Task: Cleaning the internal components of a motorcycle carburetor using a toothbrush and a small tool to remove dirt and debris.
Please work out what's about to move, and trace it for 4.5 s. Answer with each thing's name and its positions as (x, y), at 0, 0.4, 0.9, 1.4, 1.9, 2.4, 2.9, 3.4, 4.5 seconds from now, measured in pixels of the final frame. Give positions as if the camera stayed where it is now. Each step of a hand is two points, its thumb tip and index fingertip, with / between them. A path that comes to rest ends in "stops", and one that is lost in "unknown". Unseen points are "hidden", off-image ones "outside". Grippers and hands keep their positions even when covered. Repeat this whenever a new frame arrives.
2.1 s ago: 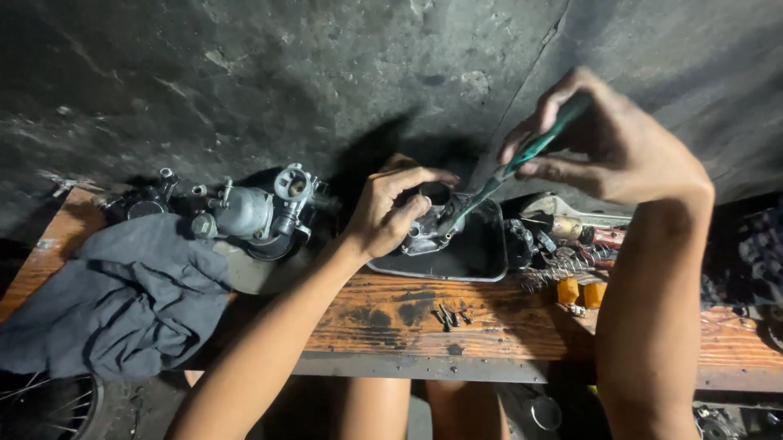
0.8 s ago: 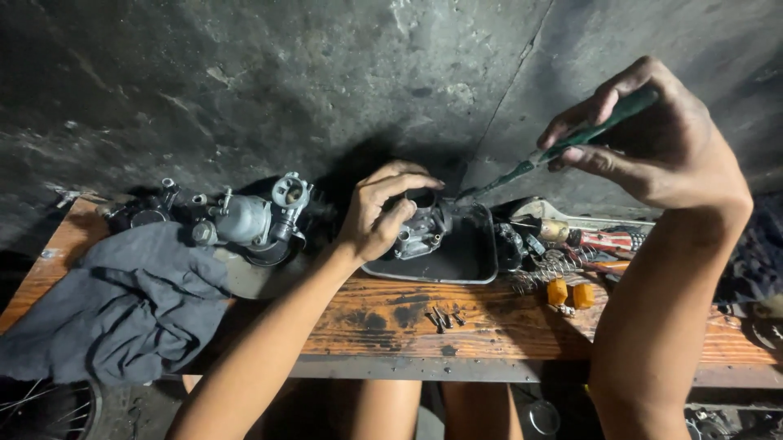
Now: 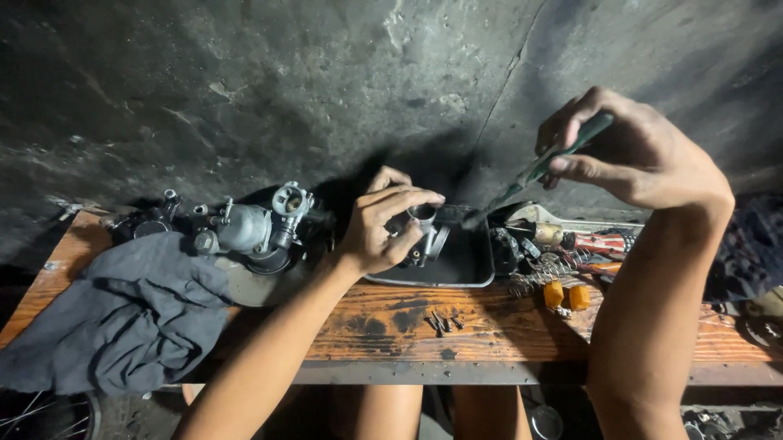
green and white toothbrush: (536, 171) (493, 207) (507, 212) (471, 217) (473, 222) (503, 207) (488, 207) (518, 217) (488, 212)
left hand: (421, 221)/(439, 202) (431, 211)/(434, 193) (431, 210)/(427, 184) (430, 209)/(429, 185) (430, 206)/(428, 183) (422, 199)/(430, 180) (425, 202)/(430, 184) (427, 200)/(432, 185) (427, 196)/(428, 185)
right hand: (558, 173)/(564, 152) (515, 210)/(496, 192) (536, 210)/(522, 198) (494, 213)/(477, 204) (496, 222)/(476, 222) (536, 212)/(530, 193) (518, 218)/(507, 205) (558, 220)/(541, 221) (516, 222)/(484, 220)

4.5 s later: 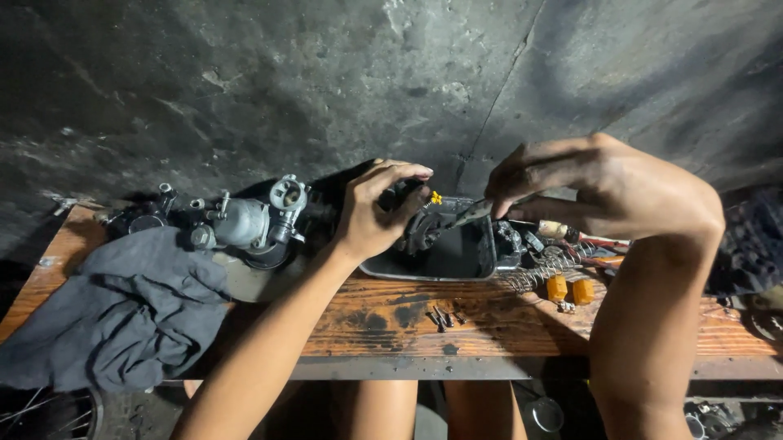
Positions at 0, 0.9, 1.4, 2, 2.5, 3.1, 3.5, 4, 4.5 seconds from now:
green and white toothbrush: (492, 205) (502, 206) (560, 201) (487, 224) (500, 214) (479, 237) (499, 195) (474, 235) (496, 187)
right hand: (520, 216)/(487, 213) (526, 225)/(497, 206) (590, 219)/(566, 192) (514, 241)/(479, 229) (536, 229)/(502, 215) (518, 244)/(484, 260) (539, 193)/(521, 171) (498, 244)/(466, 241) (530, 172)/(522, 146)

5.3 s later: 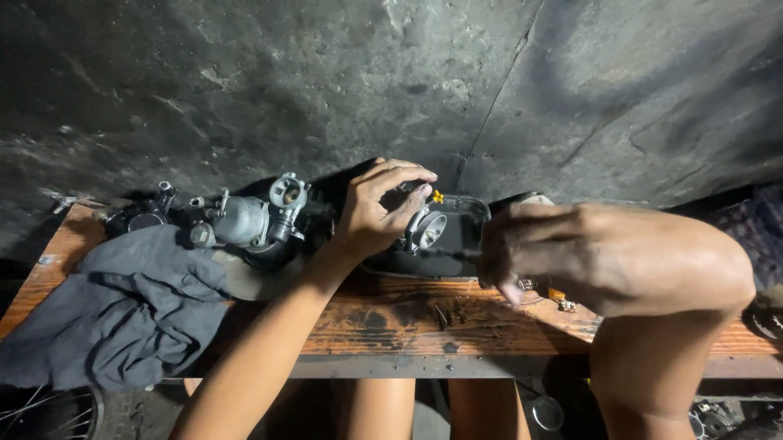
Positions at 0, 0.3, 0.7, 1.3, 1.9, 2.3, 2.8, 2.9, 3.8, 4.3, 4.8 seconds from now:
green and white toothbrush: (478, 257) (450, 252) (485, 205) (474, 204) (427, 237) (466, 226) (448, 206) (483, 175) (444, 218) (535, 201) (509, 218)
right hand: (572, 257)/(496, 293) (503, 247)/(474, 254) (525, 216)/(505, 192) (492, 201)/(491, 177) (470, 215)/(432, 204) (484, 239)/(471, 211) (468, 205)/(456, 184) (513, 169)/(512, 138) (460, 227)/(442, 202) (577, 176)/(588, 156) (562, 174)/(573, 173)

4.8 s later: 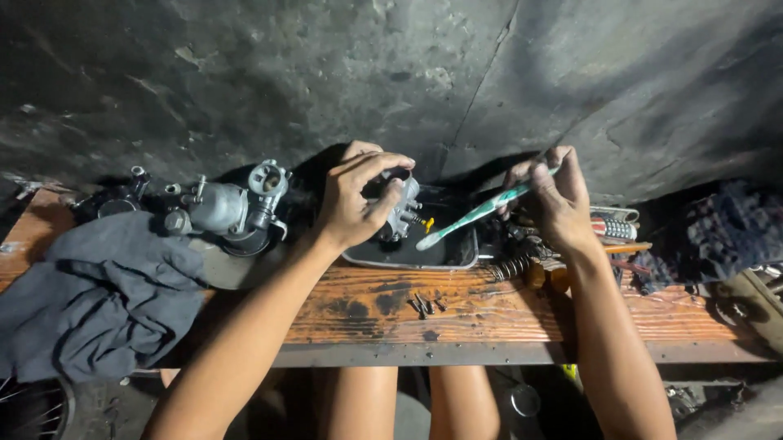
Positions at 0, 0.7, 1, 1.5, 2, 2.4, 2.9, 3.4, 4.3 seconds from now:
silver carburetor body with yellow knob: (395, 210) (396, 208) (395, 206) (397, 207) (395, 208) (395, 210) (387, 213) (380, 217) (378, 219)
green and white toothbrush: (487, 208) (491, 192) (468, 198) (462, 202) (482, 197) (481, 197) (482, 235) (441, 261) (426, 274)
right hand: (538, 165)/(549, 163) (515, 177)/(565, 163) (494, 178)/(532, 165) (489, 183)/(527, 169) (502, 187)/(554, 175) (498, 185)/(552, 174) (499, 244)/(528, 239) (468, 310)/(459, 269) (448, 330)/(452, 339)

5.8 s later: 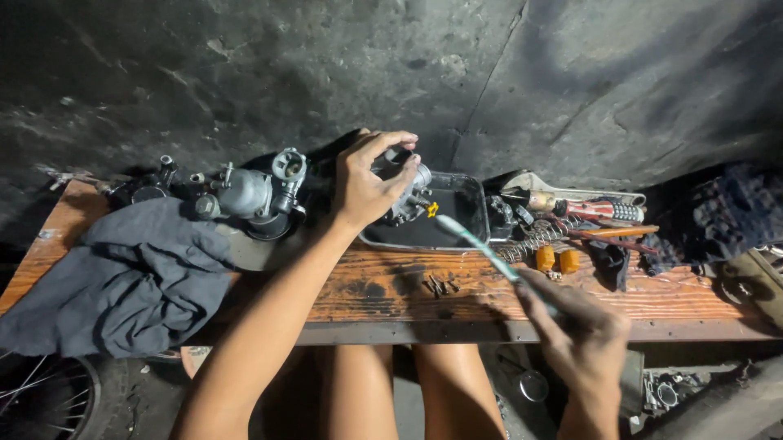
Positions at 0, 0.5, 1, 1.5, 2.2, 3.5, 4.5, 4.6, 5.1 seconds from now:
green and white toothbrush: (498, 262) (476, 256) (453, 247) (450, 256) (459, 253) (531, 190) (502, 204) (508, 201) (503, 211)
left hand: (416, 157)/(416, 143) (404, 152)/(408, 143) (391, 150)/(402, 148) (393, 153)/(401, 144) (390, 153)/(401, 144) (434, 160)/(411, 126) (431, 160)/(415, 129) (429, 158)/(415, 127) (430, 162)/(420, 134)
right hand: (516, 296)/(527, 270) (497, 286)/(508, 296) (464, 286)/(471, 262) (462, 296)/(474, 273) (473, 292)/(483, 270) (563, 193)/(562, 180) (531, 214)/(530, 198) (540, 210)/(536, 195) (535, 220)/(535, 202)

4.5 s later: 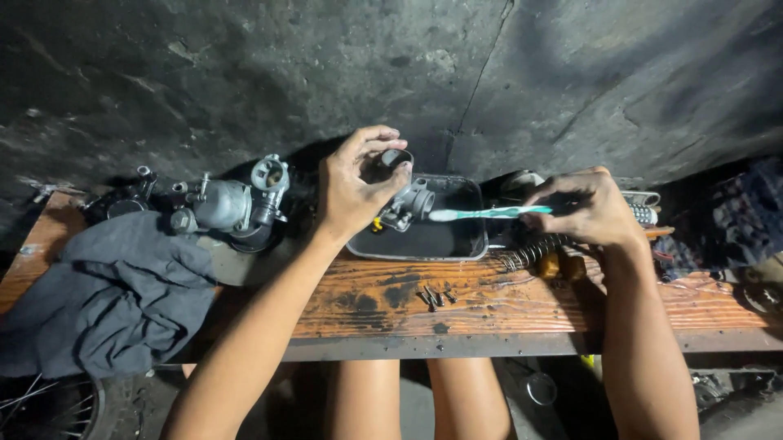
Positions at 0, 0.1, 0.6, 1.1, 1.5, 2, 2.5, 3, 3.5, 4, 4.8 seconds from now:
green and white toothbrush: (495, 213) (502, 209) (498, 219) (478, 208) (482, 199) (483, 204) (462, 202) (481, 203) (455, 211) (462, 209) (518, 205)
right hand: (526, 224)/(525, 206) (536, 219)/(532, 202) (532, 228)/(532, 208) (487, 221)/(495, 214) (510, 211)/(513, 202) (499, 217)/(504, 207) (486, 214)/(479, 203) (511, 216)/(511, 212) (474, 228)/(472, 219) (485, 221)/(476, 212) (545, 218)/(543, 208)

